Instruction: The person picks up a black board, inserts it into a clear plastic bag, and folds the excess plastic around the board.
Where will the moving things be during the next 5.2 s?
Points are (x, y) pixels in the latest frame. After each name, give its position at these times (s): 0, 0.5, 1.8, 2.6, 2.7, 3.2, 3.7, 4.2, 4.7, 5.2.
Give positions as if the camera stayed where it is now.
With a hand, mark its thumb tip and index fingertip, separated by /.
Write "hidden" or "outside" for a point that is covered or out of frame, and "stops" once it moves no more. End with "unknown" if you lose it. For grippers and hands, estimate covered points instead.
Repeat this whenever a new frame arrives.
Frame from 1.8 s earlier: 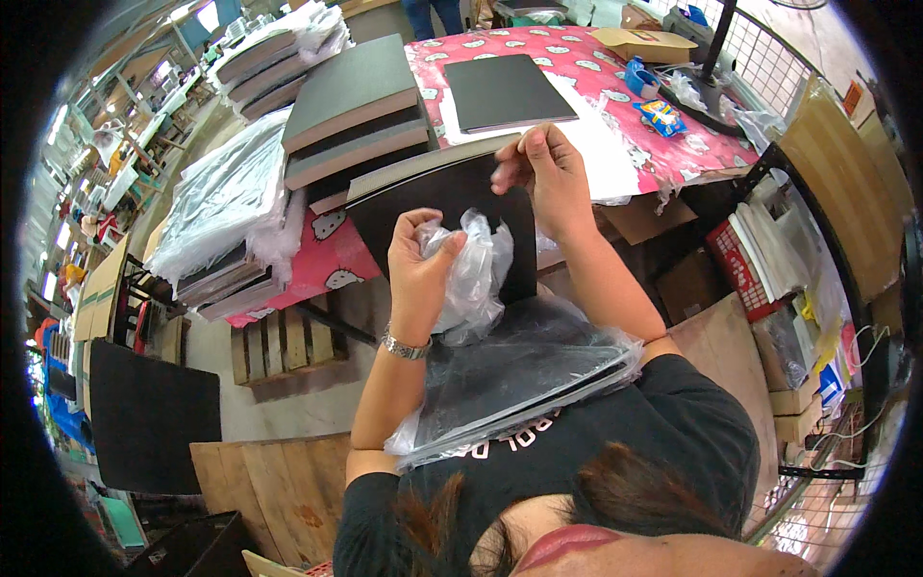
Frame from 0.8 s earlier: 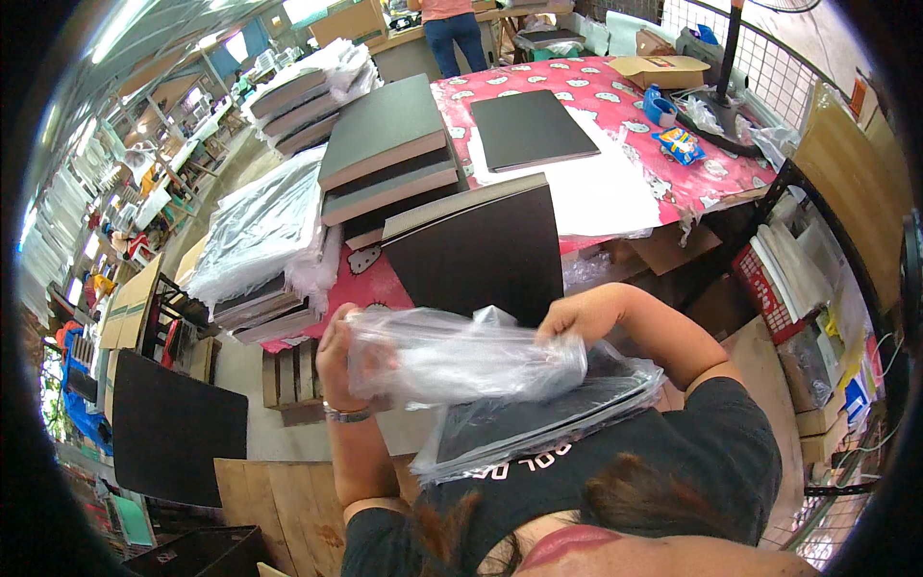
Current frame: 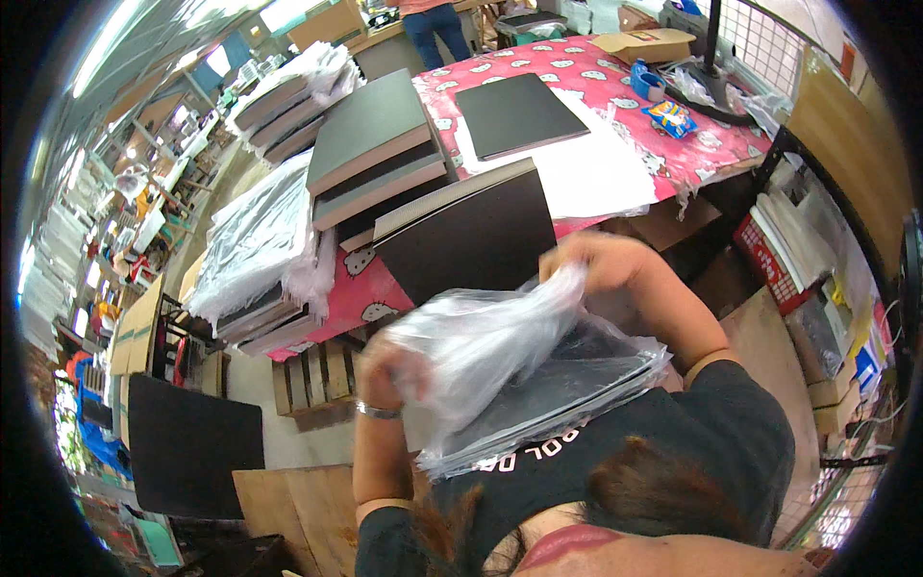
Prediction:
black board with white back: (473, 242) (473, 242) (524, 375) (558, 383) stops
clear plastic bags: (483, 343) (500, 283) (415, 385) (513, 285) (503, 287) (508, 279) (517, 282) (455, 389) (496, 320) (482, 311)
left hand: (428, 361)/(442, 342) (374, 326)/(396, 301) (349, 370)/(352, 367) (452, 293)/(434, 240) (454, 281)/(435, 238) (452, 275)/(432, 260) (414, 311)/(408, 304) (343, 329)/(363, 325) (377, 320)/(370, 313) (367, 348)/(382, 336)
right hand: (567, 294)/(557, 292) (577, 213)/(551, 200) (576, 294)/(562, 300) (495, 271)/(480, 241) (482, 272)/(475, 250) (486, 210)/(482, 220) (526, 218)/(513, 193) (546, 304)/(513, 285) (521, 294)/(504, 292) (531, 256)/(523, 270)

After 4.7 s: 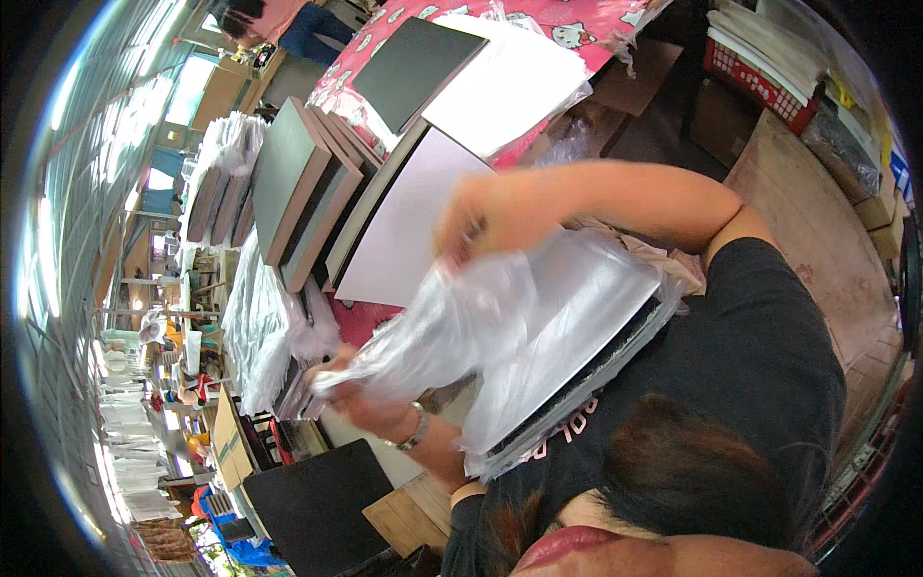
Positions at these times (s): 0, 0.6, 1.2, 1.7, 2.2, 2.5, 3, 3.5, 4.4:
black board with white back: (411, 224) (411, 224) (411, 224) (411, 224) (489, 305) (515, 316) (545, 349) stops
clear plastic bags: (440, 329) (406, 348) (437, 327) (392, 239) (487, 299) (515, 313) (545, 349) stops
bunch of translucent plastic bags: hidden hidden hidden hidden hidden hidden (492, 105) (418, 100) (476, 269)
left hand: (362, 362)/(358, 354) (372, 385)/(381, 366) (401, 363)/(383, 357) (339, 311)/(336, 301) (427, 353)/(434, 354) (479, 345)/(484, 347) (415, 334)/(422, 331) (397, 297)/(381, 281) (394, 355)/(415, 294)
right hand: (464, 279)/(448, 284) (442, 243)/(449, 256) (504, 242)/(486, 243) (443, 155)/(413, 132) (549, 213)/(525, 204) (572, 219)/(572, 222) (481, 117)/(479, 109) (412, 64)/(407, 55) (415, 273)/(410, 264)

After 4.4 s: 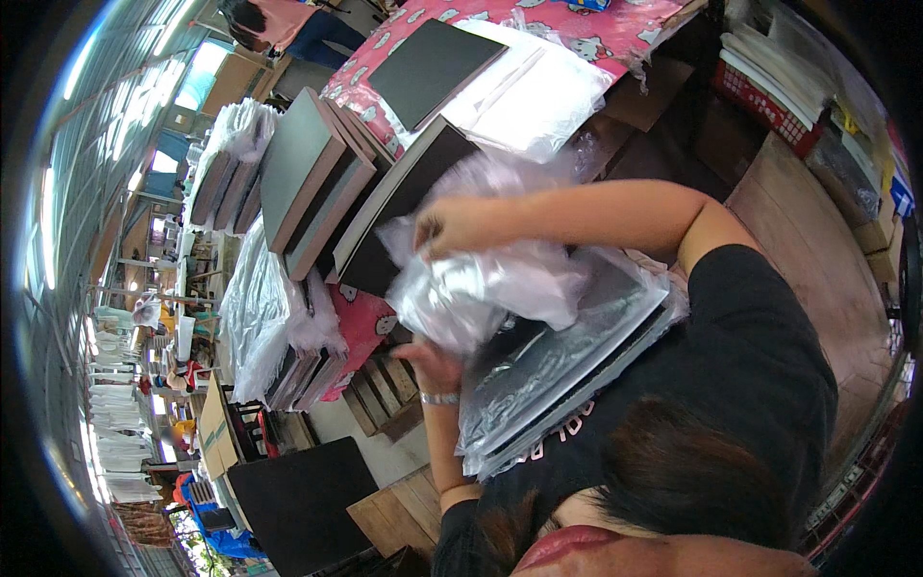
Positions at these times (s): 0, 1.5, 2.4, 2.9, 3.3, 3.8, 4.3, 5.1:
bunch of translucent plastic bags: (483, 267) (435, 252) (437, 253) (443, 253) (447, 257) (420, 339) (490, 298) (454, 305)
left hand: (396, 347)/(419, 288) (338, 228)/(350, 219) (369, 228)/(358, 221) (365, 225)/(353, 220) (377, 223)/(360, 217) (360, 347)/(367, 330) (374, 416)/(384, 385) (365, 360)/(389, 341)
right hand: (423, 266)/(418, 257) (371, 192)/(384, 177) (375, 187)/(386, 181) (379, 184)/(384, 177) (356, 164)/(359, 168) (484, 334)/(477, 330) (496, 191)/(489, 218) (497, 206)/(470, 204)

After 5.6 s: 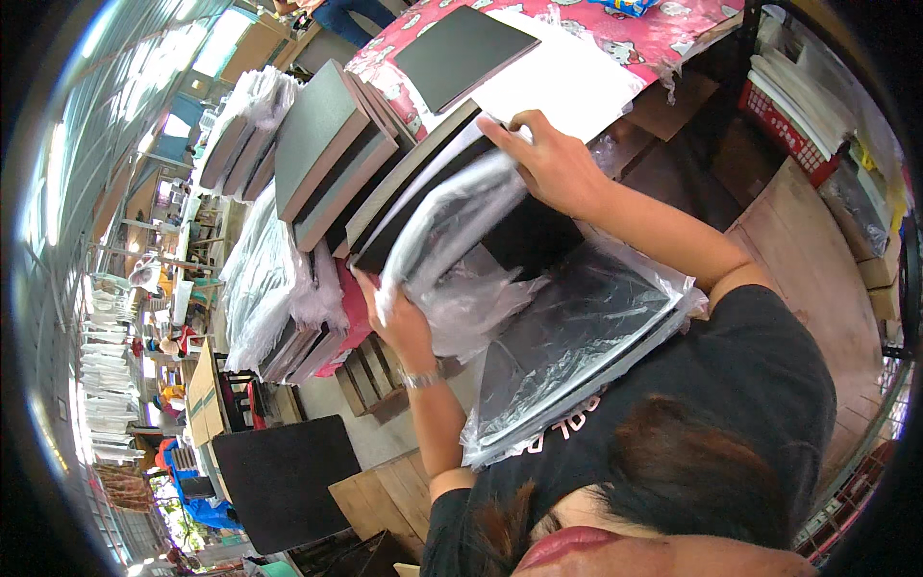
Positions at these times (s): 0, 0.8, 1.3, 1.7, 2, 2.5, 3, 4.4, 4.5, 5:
black board with white back: (483, 216) (506, 226) (538, 313) (548, 296) (567, 323) stops
black board with white back: hidden hidden (464, 216) (464, 216) (464, 216) (464, 216) (464, 216) (464, 216) (470, 244) (504, 289)
bunch of translucent plastic bags: (450, 267) (439, 278) (453, 368) (435, 365) (408, 340) (448, 293) (441, 325) (444, 265) (441, 283) (462, 355)
left hand: (386, 288)/(356, 270) (360, 288)/(356, 270) (472, 339)/(474, 342) (389, 356)/(391, 352) (383, 351)/(351, 327) (417, 276)/(408, 271) (354, 378)/(363, 360) (352, 277)/(350, 268) (356, 283)/(357, 274) (465, 337)/(466, 331)
right hand: (521, 163)/(485, 132) (525, 149)/(496, 111) (606, 231)/(595, 231) (579, 226)/(561, 247) (529, 286)/(503, 268) (434, 234)/(441, 227) (476, 263)/(464, 275) (487, 128)/(458, 98) (505, 148)/(491, 135) (585, 222)/(574, 220)

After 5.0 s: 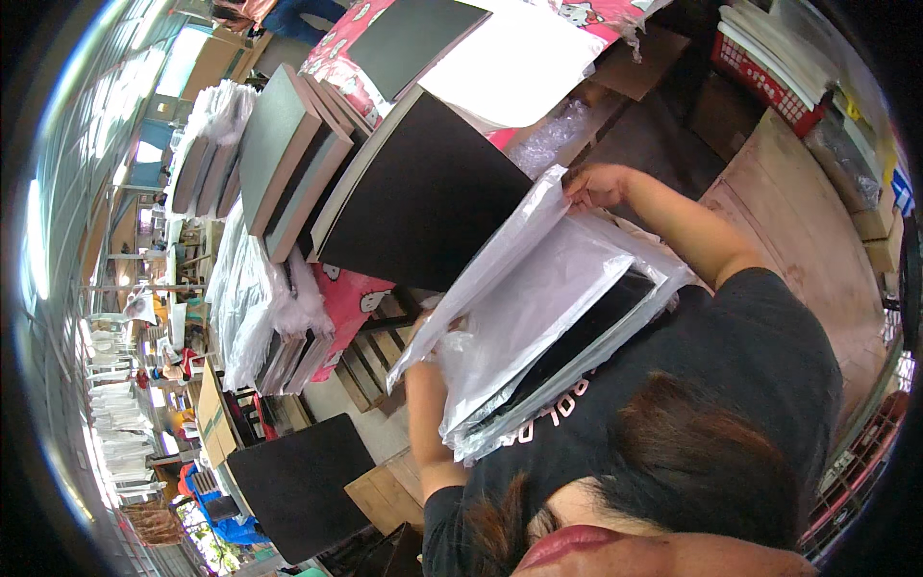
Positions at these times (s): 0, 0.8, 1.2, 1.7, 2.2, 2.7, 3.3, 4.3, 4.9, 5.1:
black board with white back: (483, 274) (538, 311) stops
black board with white back: (421, 199) (421, 199) (421, 199) (421, 199) (421, 199) (421, 199) (421, 199) (421, 199) (478, 254) (479, 282)
black board with white back: hidden hidden hidden hidden hidden hidden hidden hidden (407, 199) (431, 228)
bunch of translucent plastic bags: (450, 346) (400, 301) (415, 302) (406, 287) (399, 289) (394, 284) (429, 331) (427, 281) (435, 299) (438, 327)
left hand: (450, 328)/(450, 321) (376, 281)/(358, 259) (376, 273)/(364, 265) (339, 275)/(353, 264) (367, 259)/(353, 252) (363, 257)/(355, 275) (336, 345)/(375, 322) (350, 318)/(355, 295) (370, 337)/(349, 320) (375, 363)/(357, 340)
right hand: (557, 195)/(546, 194) (385, 258)/(364, 234) (385, 245)/(364, 222) (363, 249)/(354, 225) (364, 230)/(366, 221) (368, 221)/(374, 210) (462, 285)/(459, 287) (484, 172)/(448, 165) (503, 153)/(483, 140) (518, 188)/(489, 174)

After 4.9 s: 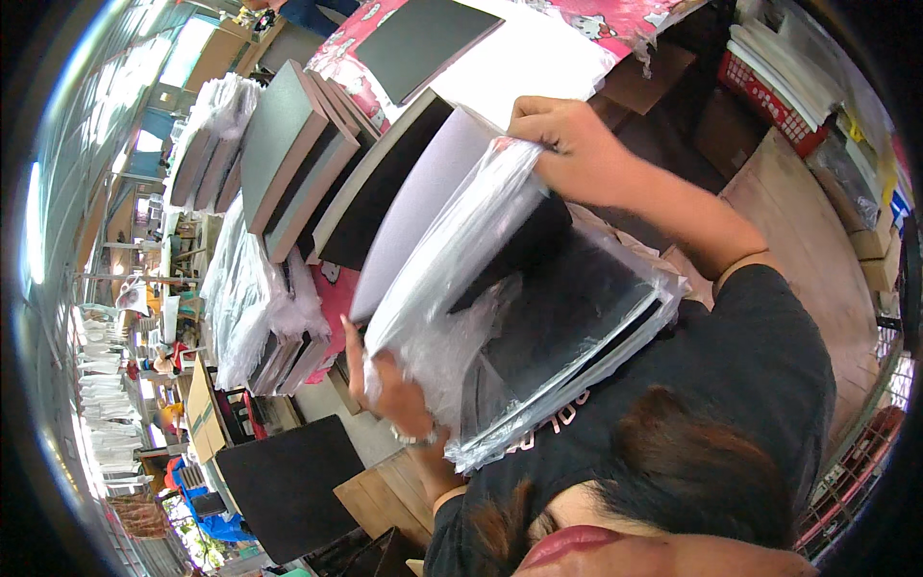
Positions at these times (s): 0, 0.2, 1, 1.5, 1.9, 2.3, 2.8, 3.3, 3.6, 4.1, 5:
black board with white back: (483, 260) (483, 293) (543, 328) (543, 328) (543, 328) (543, 328) (543, 328) (543, 328) (543, 328) (543, 328) hidden
black board with white back: (418, 202) (441, 233) (423, 171) (423, 171) (423, 171) (423, 171) (423, 171) (423, 171) (423, 171) (434, 239) (534, 318)
bunch of translucent plastic bags: (440, 303) (441, 332) (425, 347) (418, 316) (431, 294) (447, 302) (444, 345) (496, 250) (444, 262) (448, 260) (524, 325)
left hand: (370, 336)/(350, 318) (375, 364)/(357, 339) (414, 345)/(416, 340) (425, 299)/(393, 265) (403, 274)/(356, 253) (395, 290)/(390, 279) (424, 352)/(427, 334) (441, 372)/(445, 338) (339, 340)/(347, 298) (343, 310)/(344, 303) (413, 322)/(406, 316)
right hand: (517, 162)/(498, 147) (530, 198)/(502, 181) (547, 213)/(544, 211) (435, 278)/(396, 254) (406, 226)/(406, 220) (392, 235)/(392, 242) (513, 278)/(499, 281) (503, 153)/(484, 163) (504, 171)/(454, 151) (500, 165)/(490, 155) (552, 208)/(545, 213)

